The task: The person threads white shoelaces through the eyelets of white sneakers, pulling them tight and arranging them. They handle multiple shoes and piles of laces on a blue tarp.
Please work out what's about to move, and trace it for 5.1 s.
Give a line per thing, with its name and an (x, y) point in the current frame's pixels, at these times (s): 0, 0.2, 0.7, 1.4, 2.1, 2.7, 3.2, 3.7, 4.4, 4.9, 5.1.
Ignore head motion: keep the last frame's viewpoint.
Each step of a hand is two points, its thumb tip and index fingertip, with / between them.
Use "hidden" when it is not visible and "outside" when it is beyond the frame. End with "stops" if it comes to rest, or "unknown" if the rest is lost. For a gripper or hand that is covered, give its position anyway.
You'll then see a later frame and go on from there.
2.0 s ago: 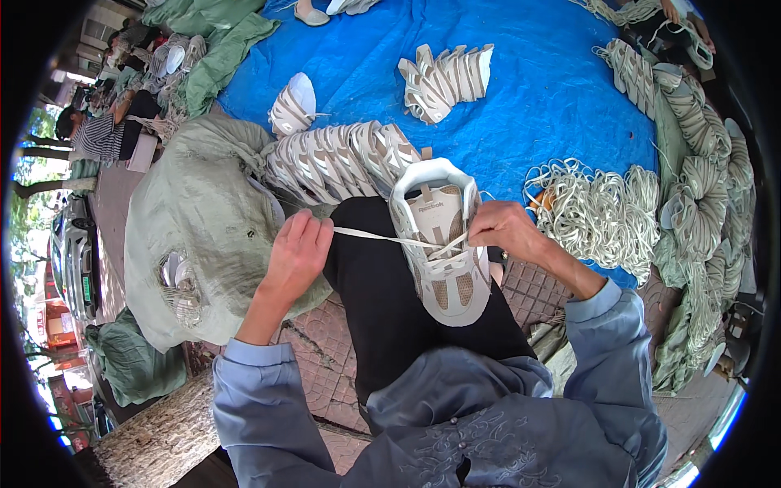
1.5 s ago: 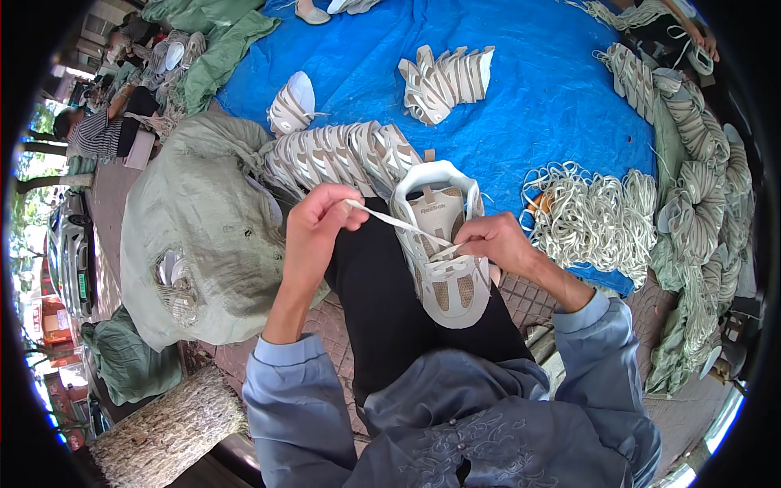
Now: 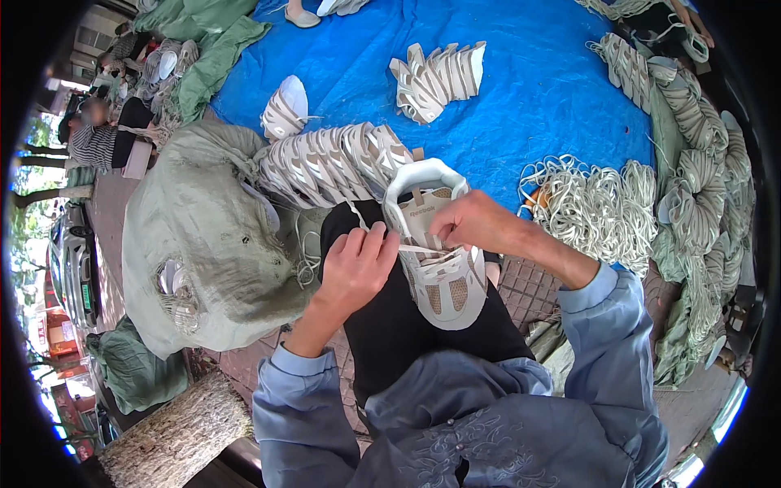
white shoelace: (431, 253) (430, 250) (433, 247) (419, 243) (423, 253) (396, 257) (405, 262) (390, 271) (398, 263) (440, 256) (440, 252)
left hand: (382, 250)/(391, 234) (389, 239)/(405, 223) (410, 227)/(419, 214) (297, 204)/(305, 184) (242, 247)/(240, 228) (188, 263)/(180, 246) (172, 267)/(162, 256) (136, 278)/(125, 281) (373, 262)/(386, 246) (316, 244)/(332, 241) (288, 243)/(298, 244)
right hand: (448, 243)/(438, 238) (441, 260)/(432, 254) (447, 250)/(438, 249) (426, 252)/(425, 252) (483, 238)/(481, 238) (411, 262)/(400, 248) (412, 259)/(409, 262) (417, 266)/(419, 272) (398, 270)/(398, 263) (507, 231)/(503, 225) (494, 223)/(479, 217)

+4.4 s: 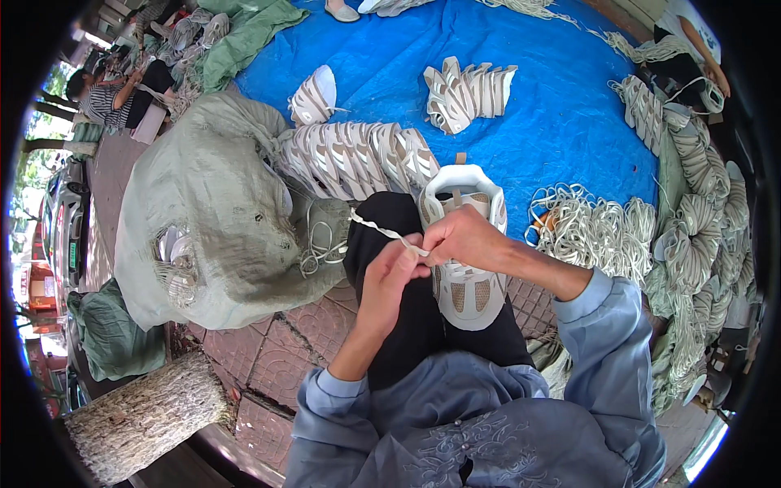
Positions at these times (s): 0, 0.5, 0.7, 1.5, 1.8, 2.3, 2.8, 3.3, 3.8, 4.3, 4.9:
white shoelace: (432, 256) (467, 257) (465, 255) (484, 245) (474, 256) (466, 272) (465, 265) (451, 263) (457, 271) (469, 268) (475, 269)
left hand: (411, 251)/(421, 238) (351, 226)/(368, 226) (318, 221)/(329, 224) (181, 216)/(185, 212) (140, 243)/(143, 240) (103, 296)/(107, 291) (244, 238)/(249, 230) (433, 257)/(435, 255) (446, 273)/(450, 260) (442, 252)/(435, 253) (480, 240)/(478, 242)
right hand: (431, 263)/(431, 256) (528, 245)/(522, 239) (516, 236)/(500, 229) (685, 176)/(680, 166) (577, 216)/(569, 207) (625, 216)/(619, 207) (684, 193)/(680, 184) (462, 263)/(459, 261) (462, 273)/(460, 276) (501, 256)/(497, 249) (490, 255)/(495, 255)

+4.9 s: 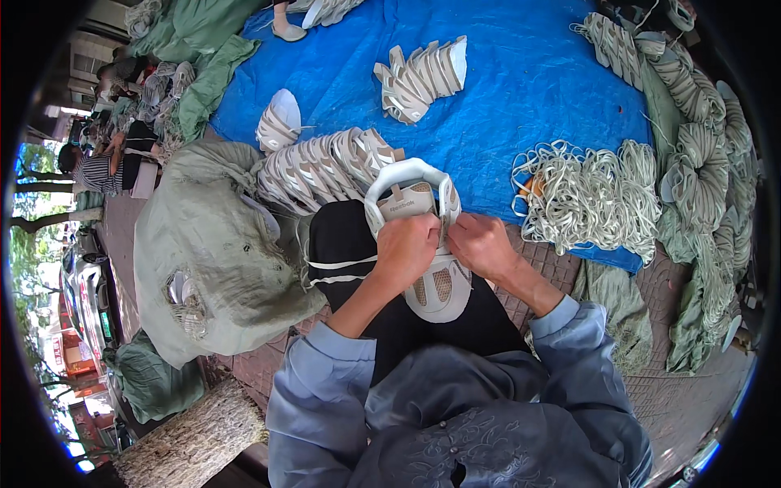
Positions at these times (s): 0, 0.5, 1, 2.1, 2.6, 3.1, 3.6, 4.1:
white and beige sneaker upper: (422, 240) (418, 242) (407, 246) (413, 239) (421, 239) stops
white shoelace: (437, 259) (430, 260) (333, 241) (408, 252) (424, 253) (425, 253) (425, 240) (428, 243)
left hand: (433, 229)/(434, 231) (420, 240)/(419, 247) (108, 198)/(115, 178) (379, 254)/(375, 250) (414, 260)/(410, 259) (393, 263)/(400, 249) (391, 253)/(393, 246) (400, 254)/(400, 251)
right hand: (451, 241)/(457, 240) (449, 244)/(456, 235) (370, 267)/(358, 238) (436, 251)/(421, 240) (412, 229)/(405, 226) (410, 230)/(412, 225) (492, 149)/(499, 150) (561, 114)/(567, 113)

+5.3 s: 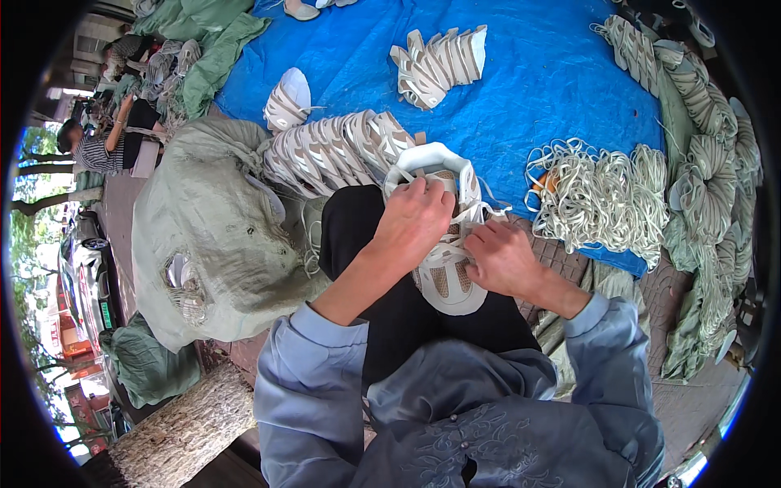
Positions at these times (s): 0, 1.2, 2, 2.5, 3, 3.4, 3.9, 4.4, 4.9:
white shoelace: (454, 239) (425, 240) (433, 233) (431, 236) (436, 246) (441, 242) (422, 244) (427, 250) (441, 249)
left hand: (430, 212)/(434, 204) (245, 259)/(248, 250) (205, 226)/(209, 213) (143, 280)/(144, 273) (144, 335)/(144, 332) (232, 220)/(236, 214) (406, 240)/(406, 238) (413, 252)/(413, 241) (415, 241)/(409, 235)
right hand: (475, 258)/(481, 255) (493, 216)/(487, 198) (482, 174)/(472, 173) (676, 125)/(669, 118) unknown

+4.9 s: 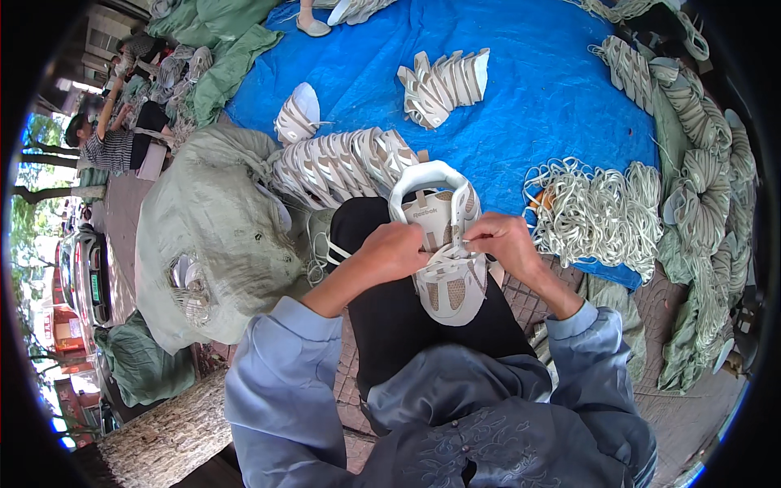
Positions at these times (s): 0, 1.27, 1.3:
left hand: (420, 248)/(414, 243) (429, 246)/(425, 251) (424, 250)/(418, 258)

